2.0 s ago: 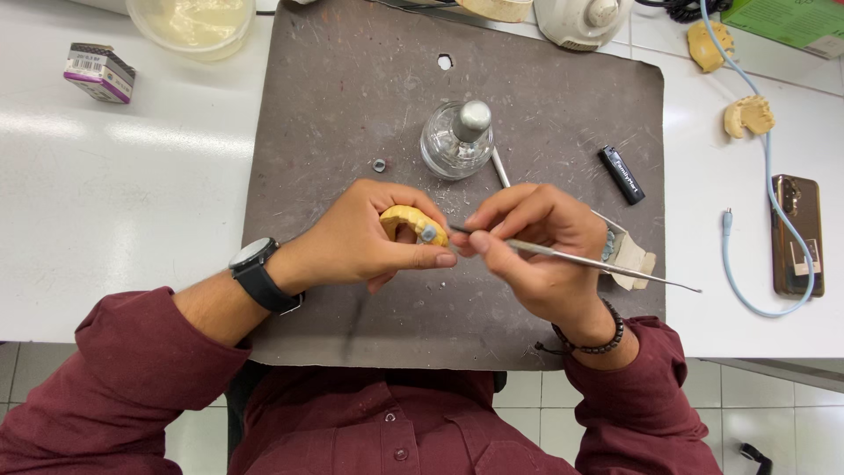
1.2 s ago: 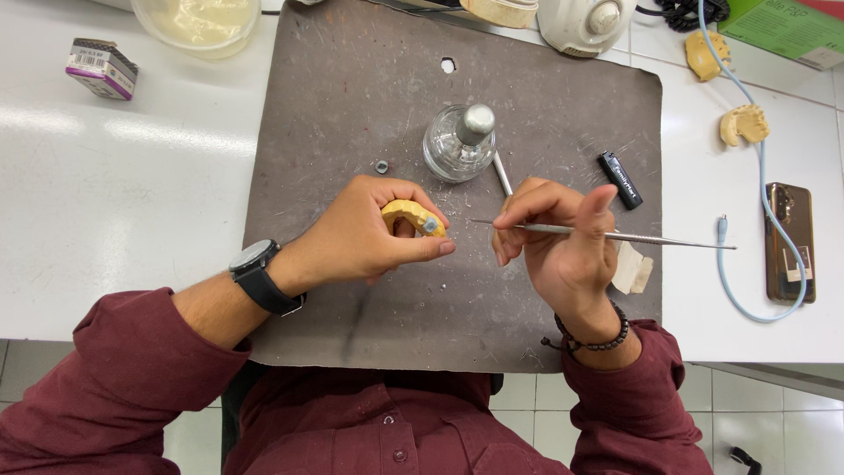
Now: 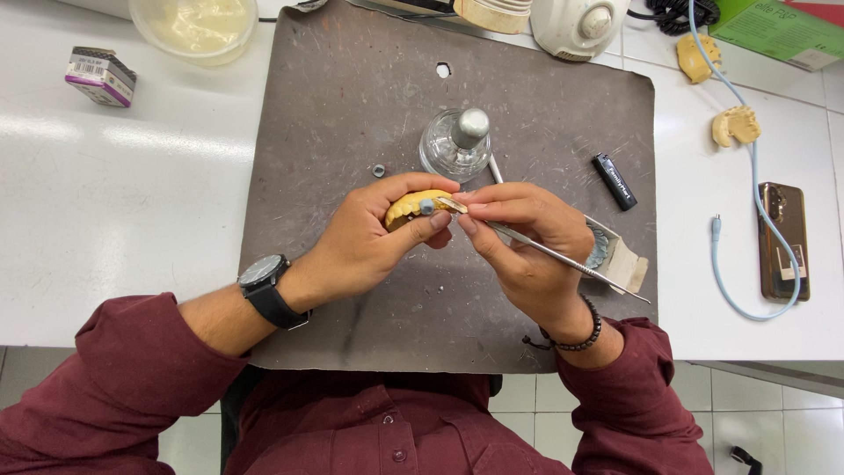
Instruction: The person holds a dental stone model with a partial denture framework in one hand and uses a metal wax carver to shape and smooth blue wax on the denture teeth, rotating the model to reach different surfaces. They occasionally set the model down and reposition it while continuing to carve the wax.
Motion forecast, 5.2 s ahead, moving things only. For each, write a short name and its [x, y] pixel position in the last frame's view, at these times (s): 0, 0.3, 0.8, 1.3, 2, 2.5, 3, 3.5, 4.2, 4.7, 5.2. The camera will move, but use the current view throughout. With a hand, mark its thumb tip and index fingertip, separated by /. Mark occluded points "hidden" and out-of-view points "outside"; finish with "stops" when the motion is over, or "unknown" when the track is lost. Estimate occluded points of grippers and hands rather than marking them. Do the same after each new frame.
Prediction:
yellow dental stone model with blue wax tooth: [421, 207] [433, 204] [436, 210] [435, 214] [435, 214] [434, 213] [434, 215] [431, 213] [436, 213] [436, 215] [410, 192]
metal wax carver: [542, 249] [557, 257] [556, 266] [553, 273] [553, 273] [547, 276] [551, 274] [544, 283] [547, 281] [549, 280] [579, 250]
left hand: [440, 222]/[455, 192] [434, 241]/[448, 163] [445, 249]/[457, 162] [444, 255]/[456, 168] [444, 257]/[454, 172] [442, 254]/[454, 169] [443, 255]/[455, 172] [442, 244]/[453, 170] [442, 253]/[455, 166] [441, 257]/[456, 167] [397, 189]/[437, 148]
right hand: [465, 222]/[476, 210] [477, 220]/[494, 220] [464, 232]/[483, 229] [465, 232]/[483, 227] [464, 235]/[484, 229] [459, 240]/[479, 231] [463, 231]/[482, 228] [456, 237]/[476, 237] [460, 240]/[480, 234] [461, 237]/[485, 232] [504, 202]/[513, 190]

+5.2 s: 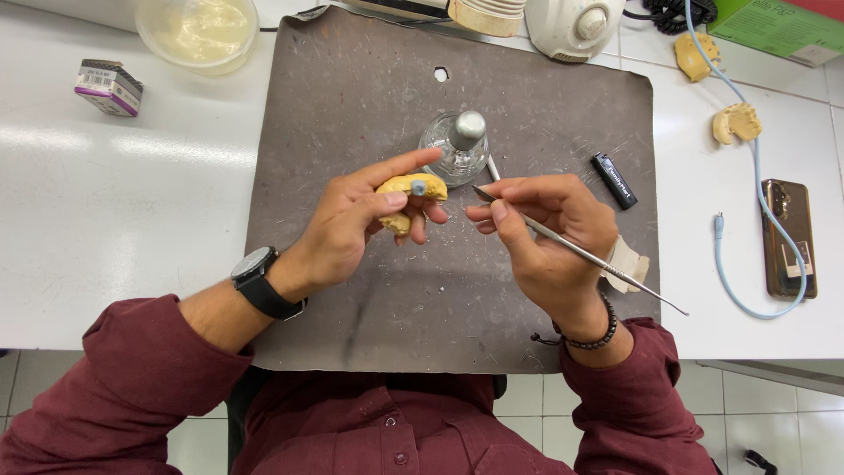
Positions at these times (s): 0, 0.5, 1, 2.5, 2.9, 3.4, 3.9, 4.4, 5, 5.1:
yellow dental stone model with blue wax tooth: [410, 194] [411, 201] [433, 198] [435, 209] [434, 210] [436, 211] [425, 211] [414, 222] stops
metal wax carver: [578, 249] [594, 260] [546, 236] [549, 270] [545, 268] [547, 268] [548, 260] [543, 262] [540, 258] [539, 256]
left hand: [396, 192]/[436, 150] [397, 194]/[443, 170] [436, 235]/[450, 154] [442, 255]/[450, 170] [443, 254]/[450, 171] [444, 257]/[454, 169] [432, 224]/[462, 193] [449, 250]/[429, 214] stops
right hand: [503, 202]/[511, 191] [540, 214]/[489, 195] [481, 209]/[486, 191] [463, 230]/[484, 229] [465, 229]/[486, 228] [467, 227]/[485, 226] [473, 225]/[489, 215] [461, 235]/[476, 234] stops

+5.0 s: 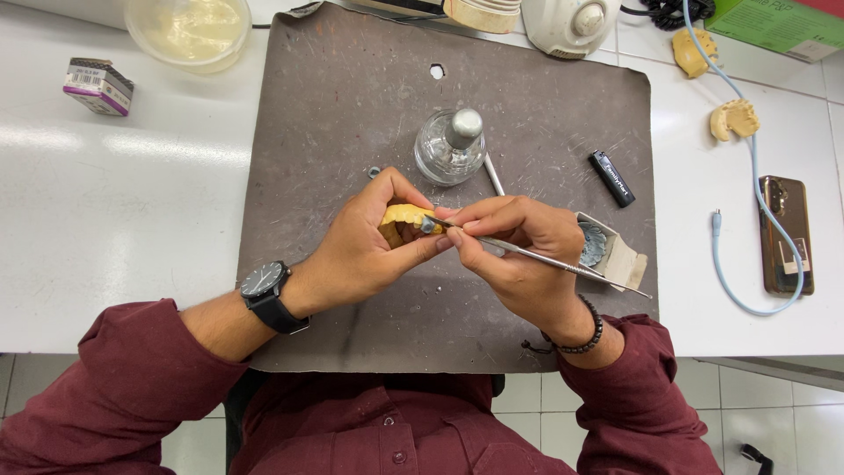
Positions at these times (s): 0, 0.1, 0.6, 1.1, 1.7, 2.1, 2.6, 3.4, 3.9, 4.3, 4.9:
metal wax carver: [538, 257] [537, 254] [537, 259] [541, 260] [537, 260] [551, 261] [548, 264] [604, 253] [576, 252] [539, 267] [512, 293]
left hand: [445, 245]/[424, 212] [445, 243]/[424, 210] [445, 245]/[424, 213] [446, 246]/[424, 213] [439, 245]/[417, 213] [438, 241]/[419, 209] [430, 240]/[416, 209] [441, 231]/[436, 204] [442, 224]/[446, 189] [441, 232]/[436, 189] [437, 232]/[426, 195]
right hand: [457, 234]/[473, 232] [457, 236]/[474, 232] [455, 239]/[470, 236] [457, 236]/[472, 234] [455, 240]/[471, 238] [462, 234]/[482, 236] [458, 240]/[476, 244] [529, 215]/[488, 191] [505, 217]/[490, 208] [459, 229]/[469, 215] [438, 236]/[463, 242]

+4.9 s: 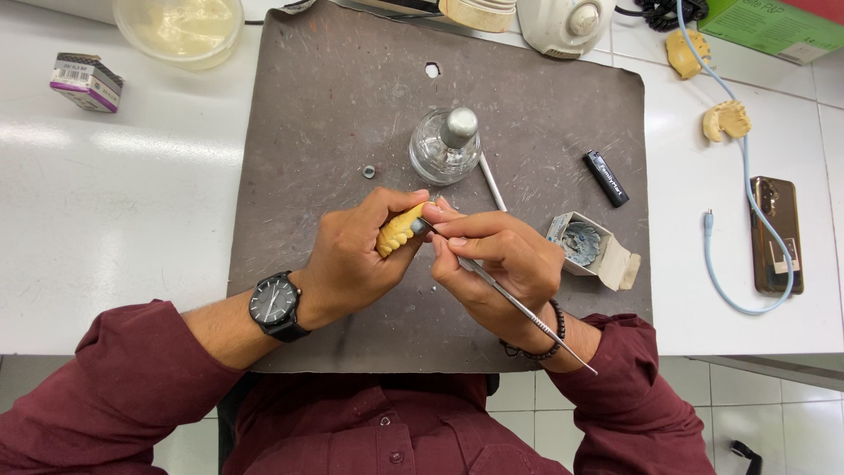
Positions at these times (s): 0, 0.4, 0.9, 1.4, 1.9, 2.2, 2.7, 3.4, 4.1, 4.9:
metal wax carver: [506, 293] [509, 291] [508, 290] [507, 296] [522, 294] [531, 286] [515, 283] [513, 289] [519, 295] [603, 277]
left hand: [432, 231]/[421, 195] [429, 232]/[420, 194] [428, 232]/[419, 194] [428, 233]/[420, 196] [431, 237]/[431, 195] [435, 243]/[443, 212] [433, 244]/[435, 225] [432, 247]/[434, 229] [435, 245]/[432, 217] [436, 245]/[438, 220]
right hand: [433, 236]/[458, 242] [435, 240]/[455, 241] [432, 240]/[451, 240] [435, 239]/[455, 242] [443, 237]/[469, 243] [448, 241]/[473, 241] [439, 245]/[459, 241] [437, 248]/[458, 244] [439, 250]/[461, 250] [525, 220]/[536, 210]

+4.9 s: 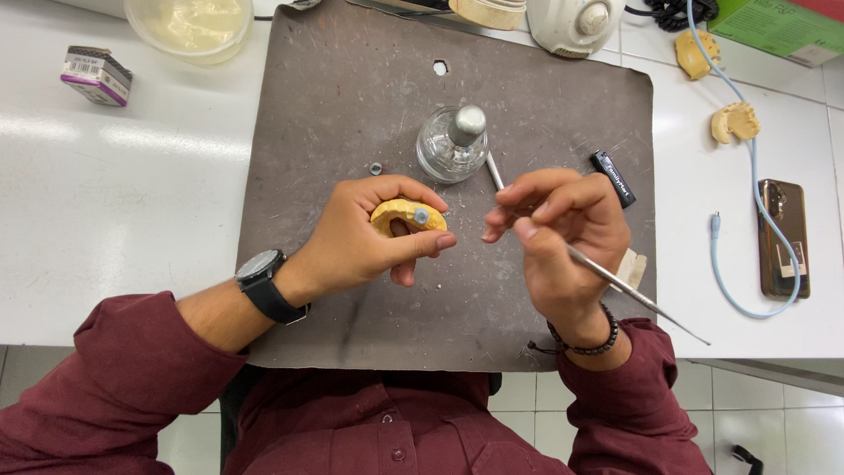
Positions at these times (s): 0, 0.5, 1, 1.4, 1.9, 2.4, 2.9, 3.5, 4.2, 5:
yellow dental stone model with blue wax tooth: [407, 215] [412, 213] [414, 226] [416, 231] [408, 232] stops
metal wax carver: [609, 277] [617, 253] [543, 254] [557, 268] [548, 265] [545, 264] [541, 267] [542, 270] [541, 275] [531, 285]
left hand: [442, 243]/[444, 217] [443, 240]/[447, 213] [445, 237]/[445, 197] [442, 240]/[443, 197] [445, 251]/[443, 228] stops
right hand: [531, 219]/[543, 209] [580, 206]/[500, 212] [464, 222]/[464, 203] [465, 240]/[476, 225] [458, 242]/[474, 240] [455, 238]/[471, 236] [452, 243]/[469, 243] [451, 241]/[466, 240] [451, 242]/[469, 241] [445, 247]/[463, 242]

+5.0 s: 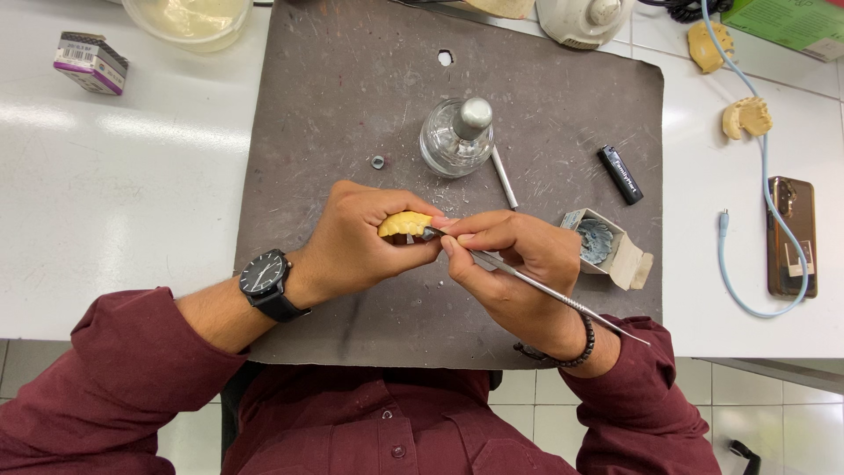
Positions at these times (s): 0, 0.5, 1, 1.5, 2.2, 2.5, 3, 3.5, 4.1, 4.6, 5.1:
yellow dental stone model with blue wax tooth: [405, 226] [404, 225] [412, 217] [418, 211] [414, 227] [414, 228] [412, 227] [412, 228] [413, 228] [411, 202] [418, 206]
metal wax carver: [535, 284] [541, 281] [635, 261] [548, 249] [550, 270] [551, 272] [547, 269] [546, 275] [548, 273] [636, 250] [541, 250]
left hand: [444, 246]/[443, 223] [445, 247]/[445, 222] [447, 249]/[452, 228] [450, 230]/[466, 205] [448, 250]/[449, 226] [448, 248]/[446, 225] [446, 247]/[445, 223] [445, 247]/[445, 222] [445, 247]/[445, 222] [444, 230]/[449, 205] [452, 226]/[460, 197]
right hand: [448, 243]/[467, 239] [449, 247]/[468, 246] [549, 214]/[503, 194] [472, 212]/[472, 188] [460, 238]/[477, 238] [458, 242]/[474, 244] [456, 238]/[471, 239] [454, 242]/[472, 245] [454, 251]/[467, 252] [562, 200]/[519, 174] [471, 215]/[473, 198]

